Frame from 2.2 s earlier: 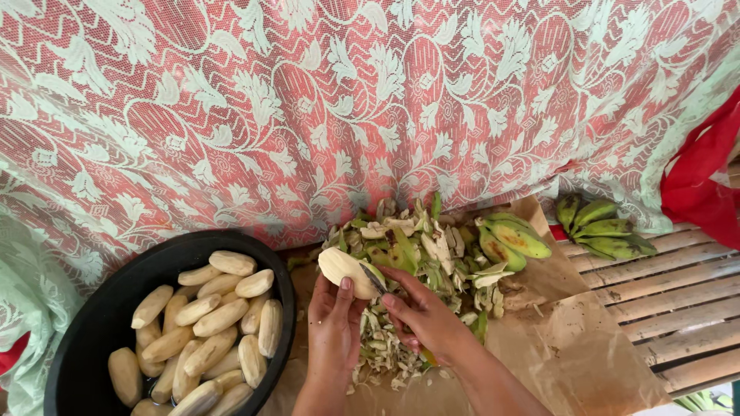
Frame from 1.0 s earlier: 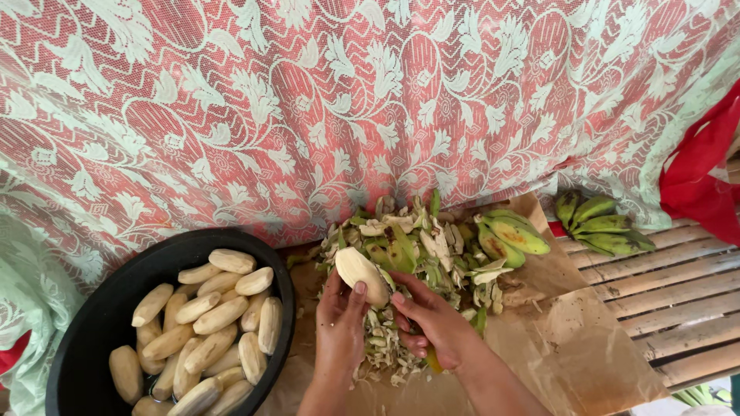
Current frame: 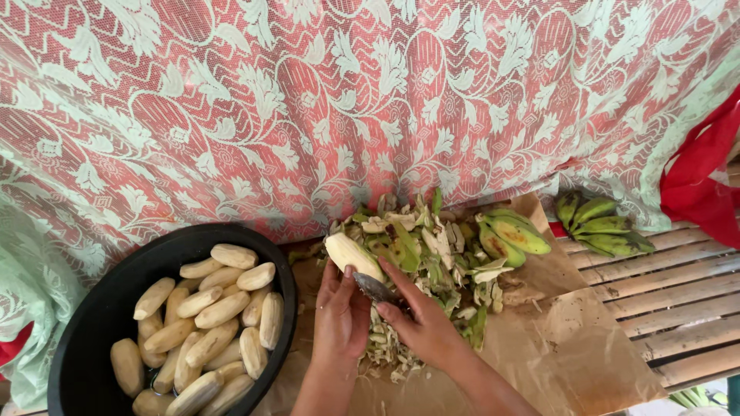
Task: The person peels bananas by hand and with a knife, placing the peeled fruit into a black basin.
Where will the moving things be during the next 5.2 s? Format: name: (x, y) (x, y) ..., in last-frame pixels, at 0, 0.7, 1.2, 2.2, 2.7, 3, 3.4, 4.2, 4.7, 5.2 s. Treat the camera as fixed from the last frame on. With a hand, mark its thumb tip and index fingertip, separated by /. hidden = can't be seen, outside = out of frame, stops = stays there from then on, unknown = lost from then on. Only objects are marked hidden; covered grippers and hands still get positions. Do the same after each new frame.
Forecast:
peeled banana: (354, 261) (364, 266) (370, 269) (372, 272) (378, 276) (340, 258) (347, 256) (354, 260) (361, 268) (369, 283)
yellow-handled knife: (391, 300) (405, 305) (410, 308) (406, 309) (423, 294) (444, 265) (431, 262) (395, 287) (397, 307) (420, 293)
left hand: (347, 271)/(344, 245) (358, 275)/(354, 246) (369, 282)/(363, 246) (380, 279)/(370, 255) (381, 284)/(366, 256) (329, 266)/(335, 245) (334, 260)/(344, 246) (345, 265)/(353, 249) (355, 274)/(355, 250) (365, 287)/(364, 263)
right hand: (381, 310)/(384, 261) (396, 303)/(387, 266) (406, 285)/(388, 271) (397, 291)/(392, 270) (420, 266)/(408, 255) (441, 237)/(438, 259) (419, 266)/(434, 252) (381, 296)/(380, 258) (388, 310)/(381, 268) (408, 279)/(402, 254)

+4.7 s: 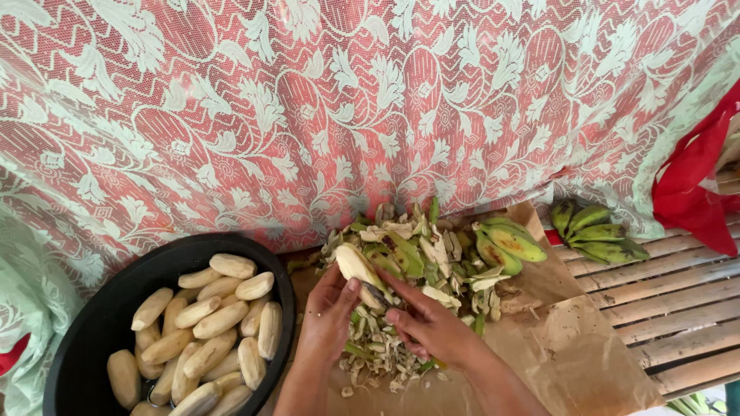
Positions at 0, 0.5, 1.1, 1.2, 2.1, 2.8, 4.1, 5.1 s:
peeled banana: (360, 274) (368, 289) (370, 288) (370, 288) (360, 294) (365, 302) (365, 309) (350, 280)
yellow-handled knife: (395, 312) (418, 298) (396, 305) (397, 305) (390, 302) (389, 319) (396, 300) (395, 317)
left hand: (353, 279)/(354, 256) (364, 292)/(363, 269) (366, 292)/(364, 266) (363, 293)/(360, 268) (341, 286)/(360, 267) (346, 289)/(372, 276) (346, 294)/(372, 281) (342, 288)/(333, 260)
right hand: (387, 314)/(379, 274) (406, 284)/(400, 259) (386, 297)/(388, 269) (389, 296)/(389, 269) (377, 316)/(379, 258) (385, 341)/(387, 267) (389, 317)/(385, 269) (390, 310)/(389, 282)

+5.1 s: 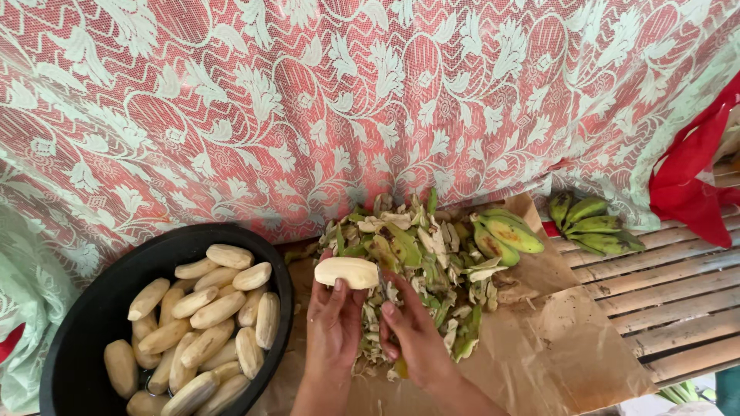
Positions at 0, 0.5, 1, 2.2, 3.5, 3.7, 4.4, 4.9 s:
peeled banana: (347, 273) (353, 282) (344, 286) (363, 292) (371, 303) (364, 310) (360, 300) (365, 298)
yellow-handled knife: (392, 310) (391, 309) (378, 323) (378, 331) (386, 320) (389, 306) (409, 298) (377, 332)
left hand: (339, 281)/(331, 253) (348, 293)/(338, 268) (327, 281)/(331, 262) (346, 279)/(363, 264) (354, 290)/(366, 272) (346, 291)/(362, 272) (345, 291)/(357, 271) (347, 292)/(361, 265)
right hand: (387, 303)/(386, 275) (389, 301)/(387, 275) (373, 339)/(371, 280) (380, 347)/(380, 279) (382, 331)/(384, 266) (388, 323)/(385, 279) (395, 306)/(397, 273) (371, 345)/(381, 270)

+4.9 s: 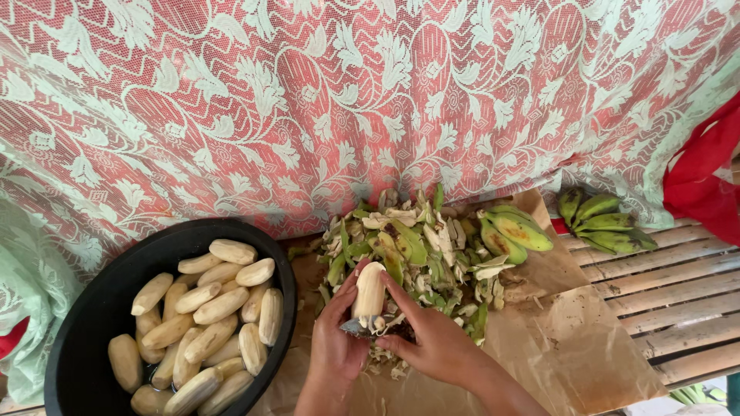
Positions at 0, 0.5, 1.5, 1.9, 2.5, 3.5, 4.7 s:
peeled banana: (369, 296) (375, 308) (377, 313) (362, 289) (366, 291) (376, 304) (380, 300)
yellow-handled knife: (382, 330) (401, 291) (398, 300) (412, 309) (385, 333) (415, 297) (440, 284)
left hand: (351, 290)/(365, 261) (357, 304)/(373, 270) (363, 316)/(379, 272) (348, 291)/(344, 257) (357, 293)/(354, 256) (368, 305)/(365, 267) (375, 314)/(368, 269)
right hand: (375, 344)/(386, 268) (391, 297)/(398, 244) (394, 316)/(393, 271) (401, 299)/(401, 279) (378, 348)/(380, 288) (401, 306)/(410, 250) (436, 277)/(428, 256)

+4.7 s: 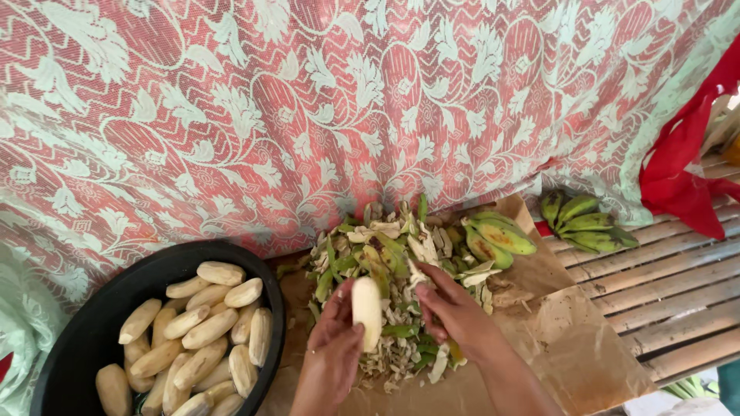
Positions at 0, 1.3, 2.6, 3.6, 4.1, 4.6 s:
peeled banana: (367, 313) (351, 306) (345, 304) (354, 304) (357, 313) (365, 323)
yellow-handled knife: (425, 294) (406, 335) (391, 313) (404, 313) (393, 306) (383, 330)
left hand: (362, 327)/(354, 282) (353, 314)/(330, 302) (343, 308)/(325, 292) (348, 308)/(329, 275) (334, 302)/(348, 279) (347, 317)/(367, 287)
right hand: (421, 286)/(413, 266) (397, 309)/(397, 313) (384, 319)/(383, 317) (394, 311)/(386, 295) (385, 317)/(396, 283) (389, 345)/(386, 289)

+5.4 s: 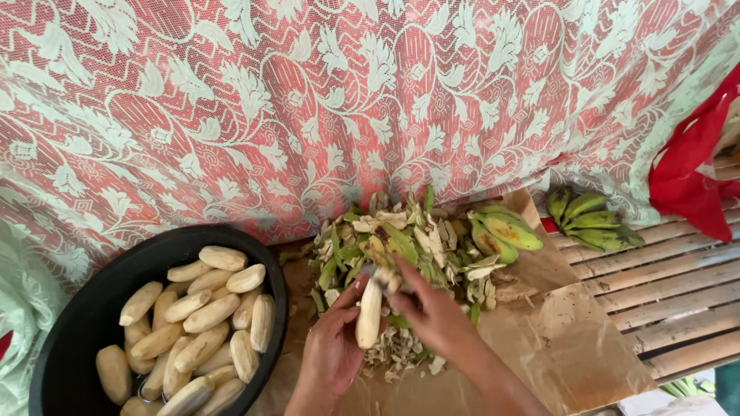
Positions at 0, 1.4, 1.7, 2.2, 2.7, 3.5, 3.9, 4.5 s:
peeled banana: (370, 312) (209, 278) hidden hidden hidden hidden hidden hidden
yellow-handled knife: (397, 288) (407, 287) (396, 274) (503, 219) (541, 222) (603, 235) (419, 264) (370, 287)
green banana with dark spots: (493, 244) (493, 244) (493, 244) (491, 238) (522, 223) (580, 247) (381, 259) (346, 281)
small bunch of green bananas: (508, 229) (508, 229) (508, 229) (497, 230) (495, 228) (494, 242) (532, 257) (532, 257)
left hand: (351, 310)/(366, 279) (214, 299)/(189, 260) (289, 281)/(284, 246) (355, 259)/(354, 241) (474, 263)/(448, 220) (488, 261)/(471, 225) (381, 260)/(370, 254) (353, 299)/(337, 270)
right hand: (397, 305)/(400, 264) (394, 298)/(410, 239) (389, 288)/(403, 230) (492, 242)/(522, 209) (517, 241)/(541, 226) (579, 253)/(592, 248) (407, 288)/(406, 252) (369, 303)/(376, 257)

